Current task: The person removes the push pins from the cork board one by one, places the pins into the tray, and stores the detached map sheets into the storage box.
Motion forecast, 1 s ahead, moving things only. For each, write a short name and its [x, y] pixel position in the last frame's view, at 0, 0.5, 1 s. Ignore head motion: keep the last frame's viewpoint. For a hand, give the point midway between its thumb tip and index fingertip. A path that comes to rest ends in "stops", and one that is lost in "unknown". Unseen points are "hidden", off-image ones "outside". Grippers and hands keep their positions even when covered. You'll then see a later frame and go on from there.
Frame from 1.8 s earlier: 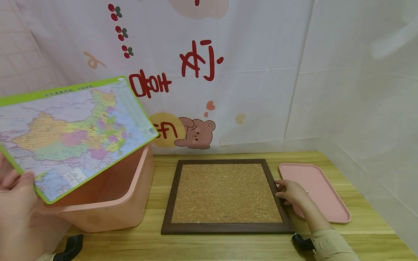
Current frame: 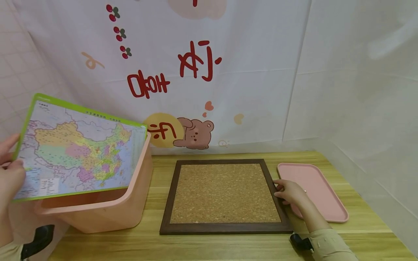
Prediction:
left hand: [10, 147] [6, 150] [1, 152]

